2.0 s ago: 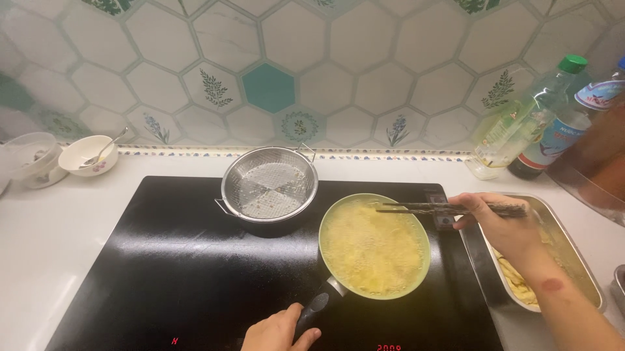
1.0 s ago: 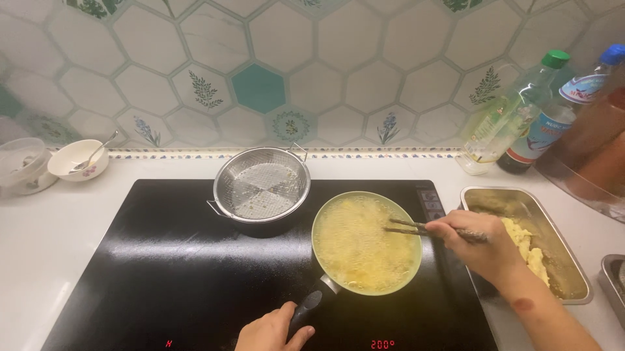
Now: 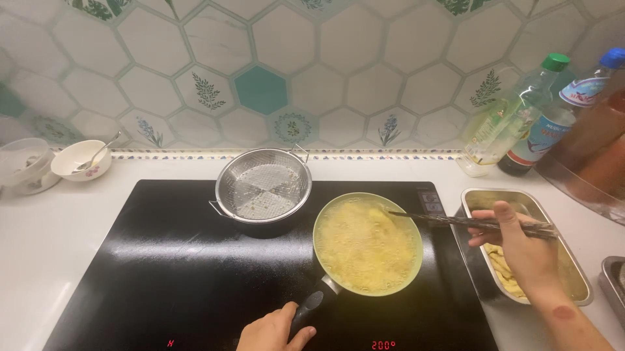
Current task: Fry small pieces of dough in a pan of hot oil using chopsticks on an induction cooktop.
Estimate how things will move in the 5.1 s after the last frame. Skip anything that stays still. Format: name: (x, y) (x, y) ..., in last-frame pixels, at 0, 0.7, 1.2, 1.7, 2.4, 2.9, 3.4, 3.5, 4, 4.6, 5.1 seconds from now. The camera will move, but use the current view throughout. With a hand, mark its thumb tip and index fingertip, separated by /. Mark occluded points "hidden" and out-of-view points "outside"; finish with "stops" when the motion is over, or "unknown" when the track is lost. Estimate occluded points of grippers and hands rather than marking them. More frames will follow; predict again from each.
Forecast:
pair of dark patterned chopsticks: (471, 223) (467, 234) (470, 223) (476, 250) (486, 255) (466, 264) (465, 260) (486, 250) (498, 255) (487, 255) (469, 253)
golden dough piece: hidden hidden (397, 227) (395, 233) (401, 239) (407, 245) (408, 242) (403, 239) hidden hidden hidden
right hand: (502, 205)/(479, 217) (474, 224)/(467, 219) (492, 197)/(477, 216) (499, 242)/(485, 247) (486, 244)/(483, 245) (458, 265)/(458, 261) (470, 262)/(463, 258) (504, 234)/(485, 243) (533, 225)/(500, 247) (498, 240)/(483, 245) (473, 239)/(467, 243)

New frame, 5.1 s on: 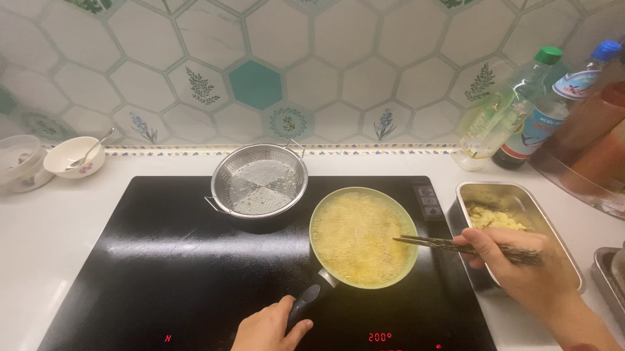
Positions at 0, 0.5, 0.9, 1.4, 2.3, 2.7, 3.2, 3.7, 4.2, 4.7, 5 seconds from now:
pair of dark patterned chopsticks: (465, 248) (454, 246) (437, 249) (427, 242) (472, 235) (450, 236) (460, 244) (431, 253) (418, 251) (405, 257) (408, 254)
right hand: (469, 233)/(463, 238) (455, 250)/(449, 238) (437, 259)/(430, 245) (422, 248)/(416, 239) (503, 210)/(475, 224) (465, 222)/(448, 228) (462, 234)/(455, 236) (434, 250)/(426, 245) (417, 255)/(410, 245) (408, 262)/(399, 252) (412, 255)/(404, 245)

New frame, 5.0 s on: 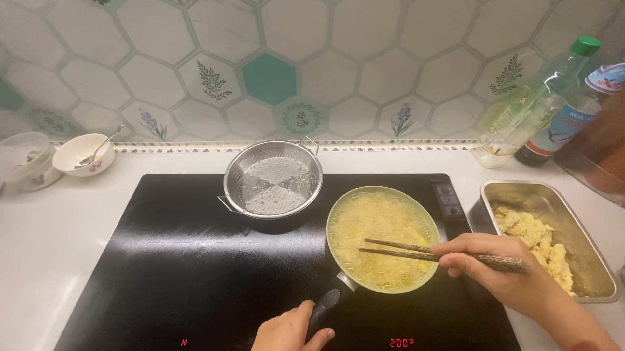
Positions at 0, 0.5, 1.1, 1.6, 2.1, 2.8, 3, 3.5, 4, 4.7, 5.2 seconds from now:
pair of dark patterned chopsticks: (439, 256) (404, 266) (418, 257) (442, 240) (477, 216) (463, 230) (458, 226) (445, 230) (450, 216) (448, 235) (430, 250)
right hand: (444, 259)/(434, 246) (396, 286)/(390, 269) (415, 268)/(411, 254) (439, 243)/(436, 229) (505, 196)/(481, 208) (467, 232)/(459, 223) (460, 229)/(453, 219) (447, 240)/(441, 227) (470, 199)/(451, 206) (458, 225)/(445, 225) (434, 259)/(426, 243)

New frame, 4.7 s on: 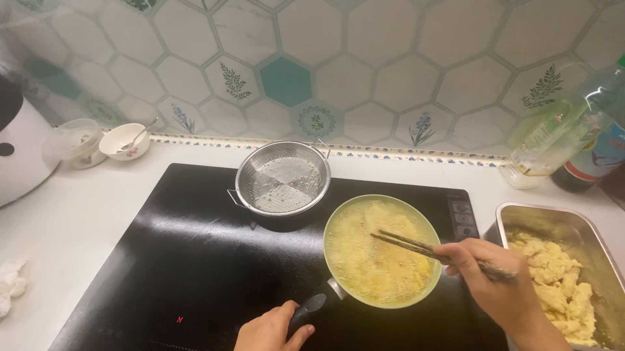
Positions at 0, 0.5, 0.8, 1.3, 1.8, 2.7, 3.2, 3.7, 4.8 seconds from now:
pair of dark patterned chopsticks: (441, 255) (414, 268) (422, 268) (409, 258) (431, 248) (439, 280) (408, 296) (430, 255) (430, 258)
right hand: (453, 246)/(441, 245) (416, 279)/(410, 261) (421, 281)/(411, 263) (416, 252)/(405, 251) (468, 230)/(436, 242) (444, 273)/(433, 267) (399, 306)/(396, 293) (469, 230)/(436, 248) (464, 251)/(440, 256)

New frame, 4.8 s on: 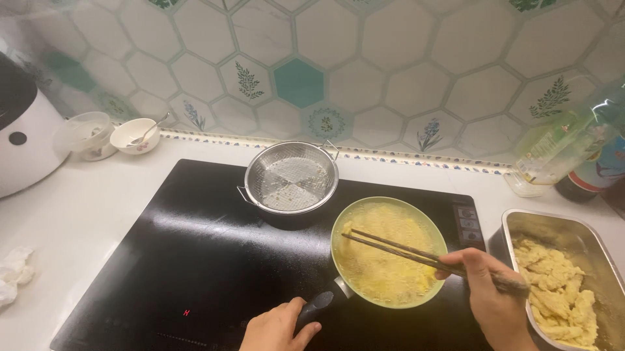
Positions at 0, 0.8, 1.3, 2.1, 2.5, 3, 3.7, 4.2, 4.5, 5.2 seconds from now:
pair of dark patterned chopsticks: (436, 260) (466, 303) (437, 295) (458, 292) (446, 296) (469, 301) (443, 305) (476, 298) (432, 287) (435, 267)
right hand: (469, 254)/(445, 259) (492, 281)/(472, 301) (450, 279)/(442, 286) (474, 274)/(462, 280) (463, 281)/(452, 288) (486, 300)/(477, 293) (446, 301)/(442, 294) (488, 281)/(478, 287) (448, 276)/(437, 279) (451, 262)/(438, 257)

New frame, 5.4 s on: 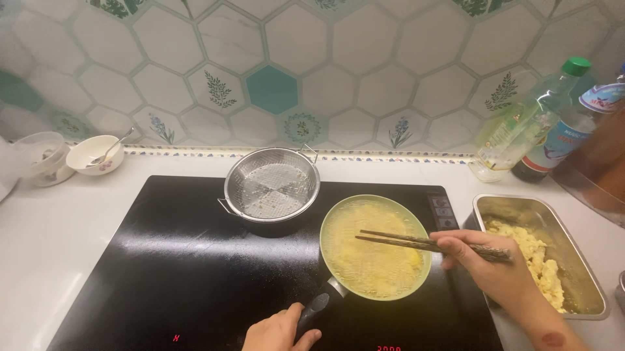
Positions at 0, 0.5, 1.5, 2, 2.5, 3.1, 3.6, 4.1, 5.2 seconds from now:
pair of dark patterned chopsticks: (432, 245) (412, 239) (430, 222) (437, 238) (420, 234) (439, 227) (427, 239) (431, 237) (395, 233)
right hand: (446, 243)/(435, 236) (415, 242)/(409, 235) (438, 217)/(428, 213) (439, 242)/(434, 234) (428, 236)/(419, 229) (466, 209)/(442, 222) (443, 225)/(431, 231) (447, 222)/(435, 228) (400, 232)/(395, 237)

